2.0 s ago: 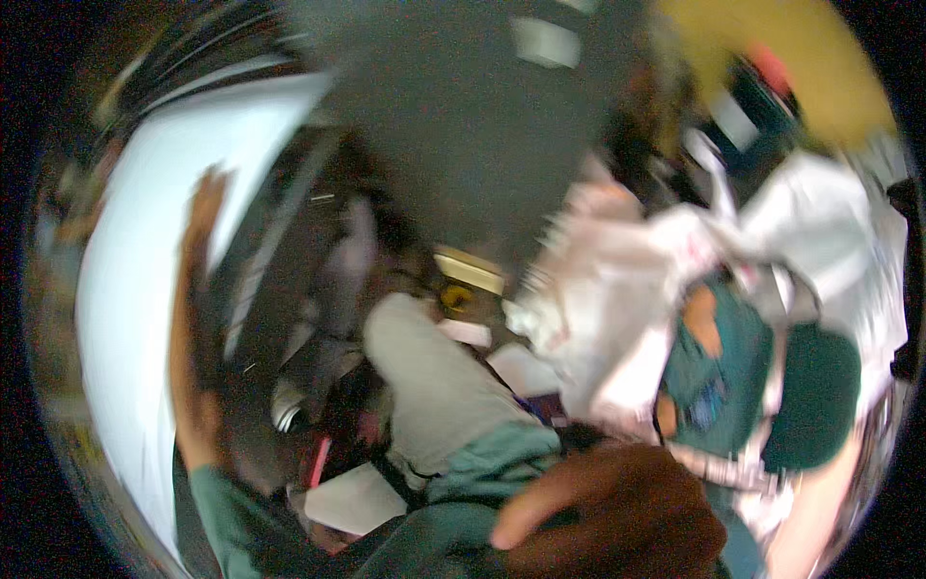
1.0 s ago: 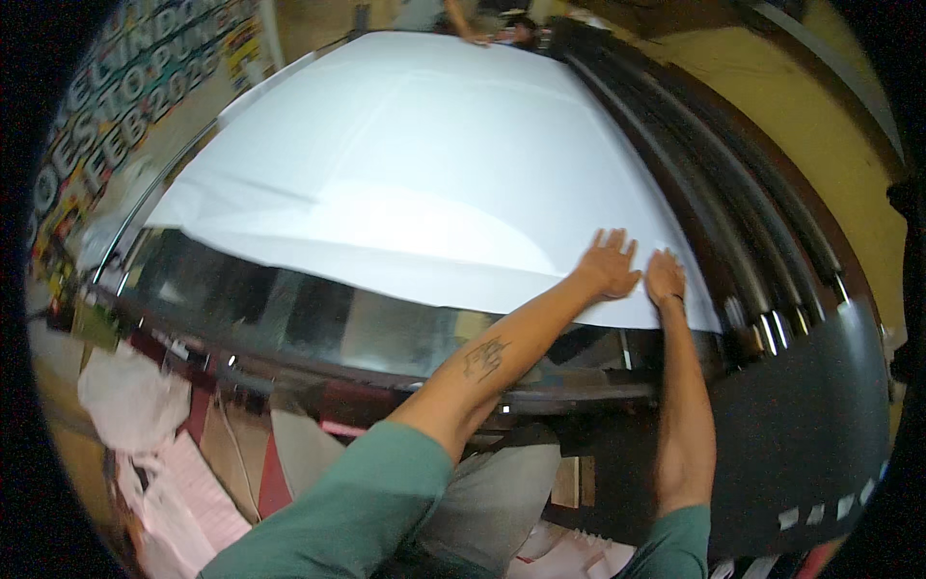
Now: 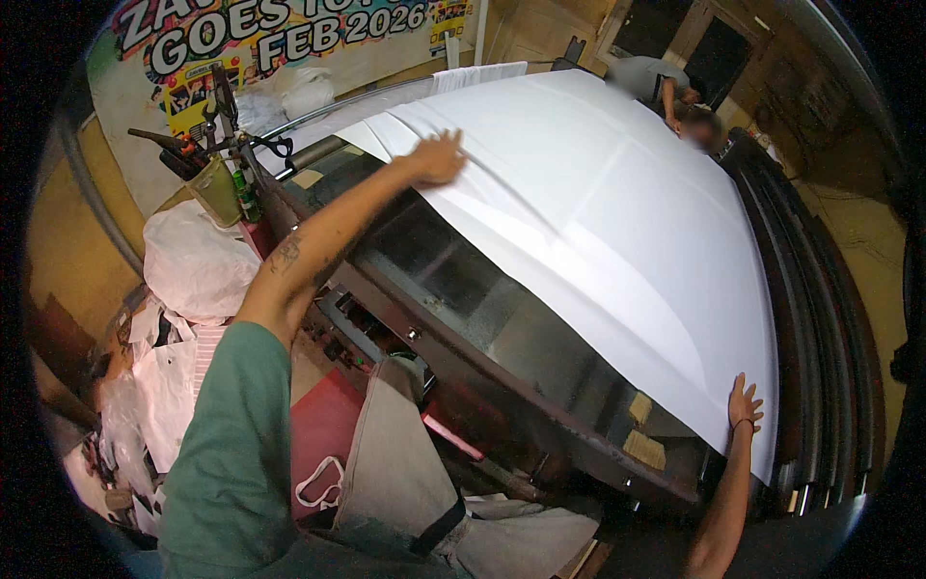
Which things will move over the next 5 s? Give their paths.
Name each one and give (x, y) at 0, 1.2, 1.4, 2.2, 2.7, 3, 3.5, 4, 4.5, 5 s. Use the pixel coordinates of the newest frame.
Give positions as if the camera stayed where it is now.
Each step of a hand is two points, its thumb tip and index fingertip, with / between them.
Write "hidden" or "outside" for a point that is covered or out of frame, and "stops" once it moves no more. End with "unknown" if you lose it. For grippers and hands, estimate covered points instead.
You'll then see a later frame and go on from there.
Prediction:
large white fabric sheet: (593, 210) (581, 211) (577, 208) (604, 209) (622, 217) (644, 229) (644, 252) (644, 250) (649, 261) (646, 251)
left hand: (468, 160)/(460, 132) (296, 145)/(302, 142) (343, 118)/(344, 100) (537, 244)/(529, 195) (595, 265)/(609, 209) (641, 318)/(645, 273) (635, 334)/(637, 277) unknown

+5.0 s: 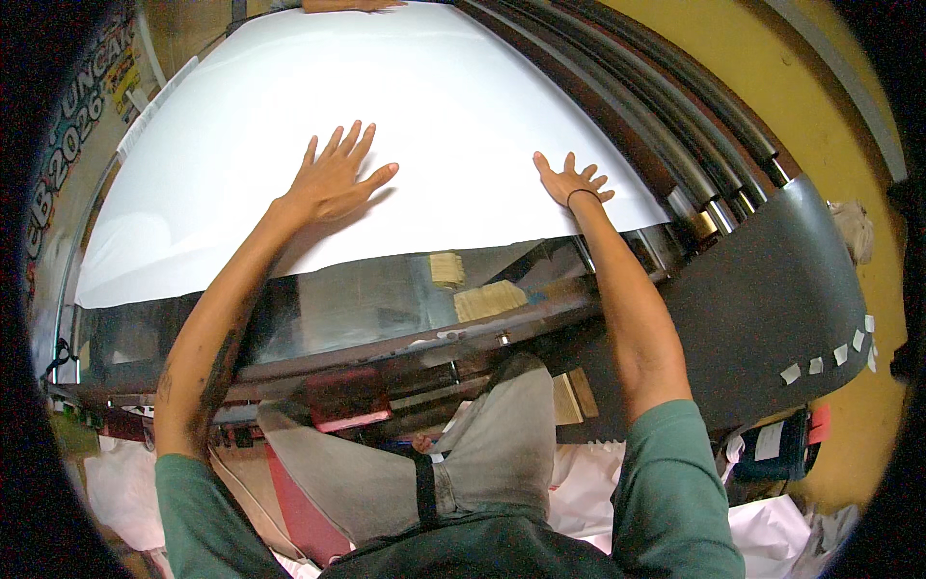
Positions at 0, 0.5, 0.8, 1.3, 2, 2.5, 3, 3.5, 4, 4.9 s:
left hand: (397, 178)/(366, 131) (400, 193)/(370, 149) unknown

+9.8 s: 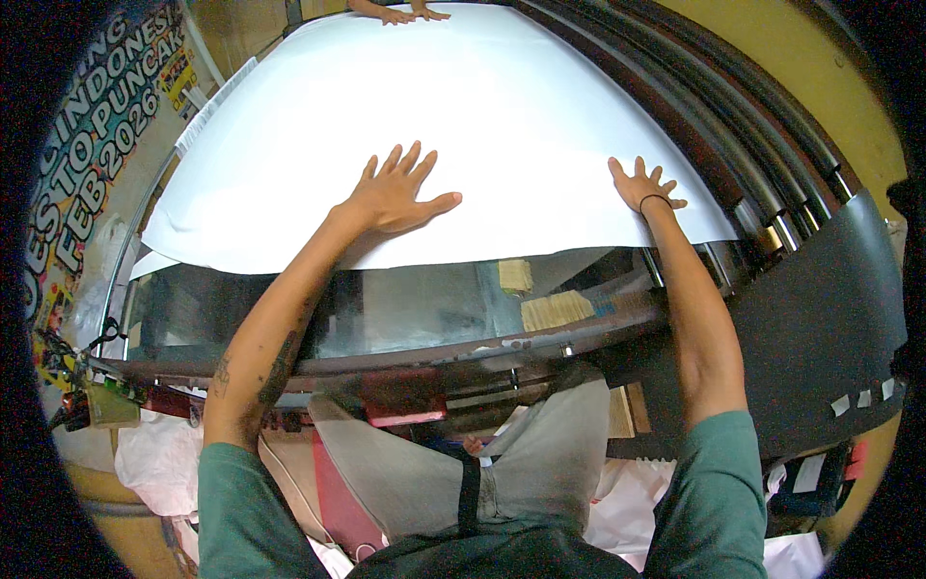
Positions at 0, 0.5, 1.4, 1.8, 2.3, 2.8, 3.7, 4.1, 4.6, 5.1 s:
large white fabric sheet: (427, 127) (421, 124) (414, 120) (409, 120) (407, 122) (415, 121) (414, 119) (414, 119) (414, 119) (423, 124)

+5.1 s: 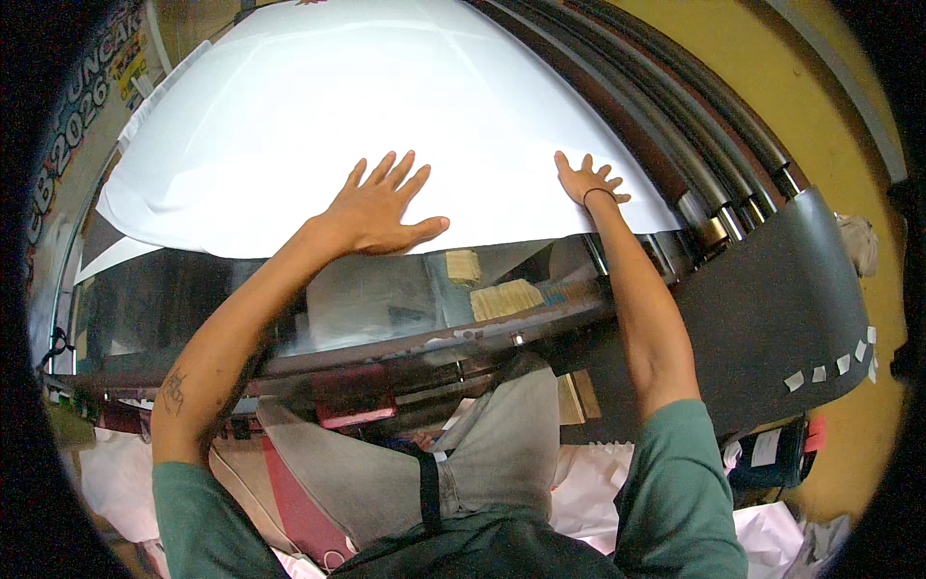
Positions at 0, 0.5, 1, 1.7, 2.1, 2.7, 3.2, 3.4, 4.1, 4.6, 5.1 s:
large white fabric sheet: (371, 113) (383, 119) (382, 120) (380, 121) (379, 120) (374, 114) (375, 116) (378, 115) (324, 113) (332, 111) (315, 111)

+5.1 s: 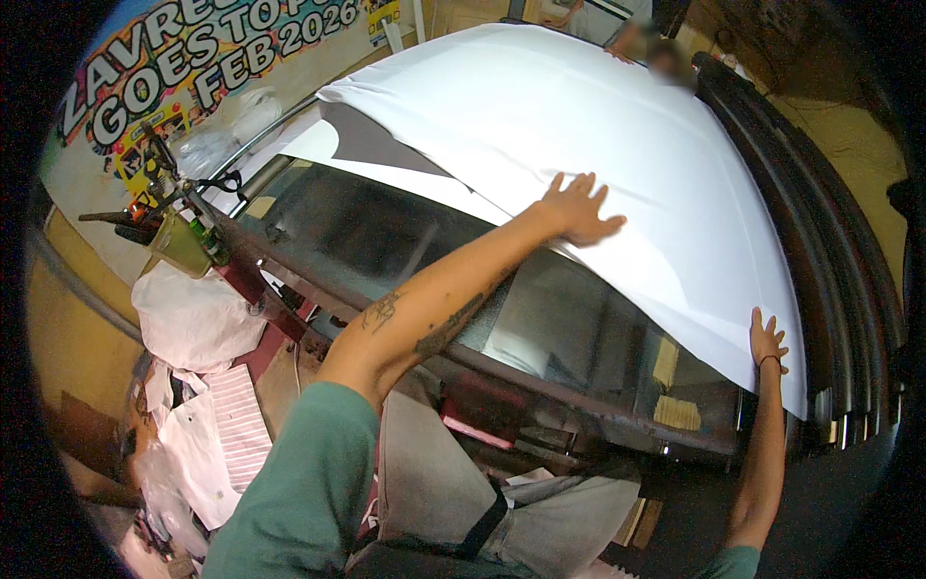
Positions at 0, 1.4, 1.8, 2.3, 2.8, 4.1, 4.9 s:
large white fabric sheet: (579, 159) (552, 137) (562, 143) (567, 152) (595, 154) (642, 179) (584, 162)
left hand: (621, 224)/(601, 185) (279, 127)/(272, 135) (258, 154)/(242, 148) (294, 132)/(288, 108) (546, 282)/(552, 257) (641, 278)/(637, 234) (648, 296)/(646, 245)

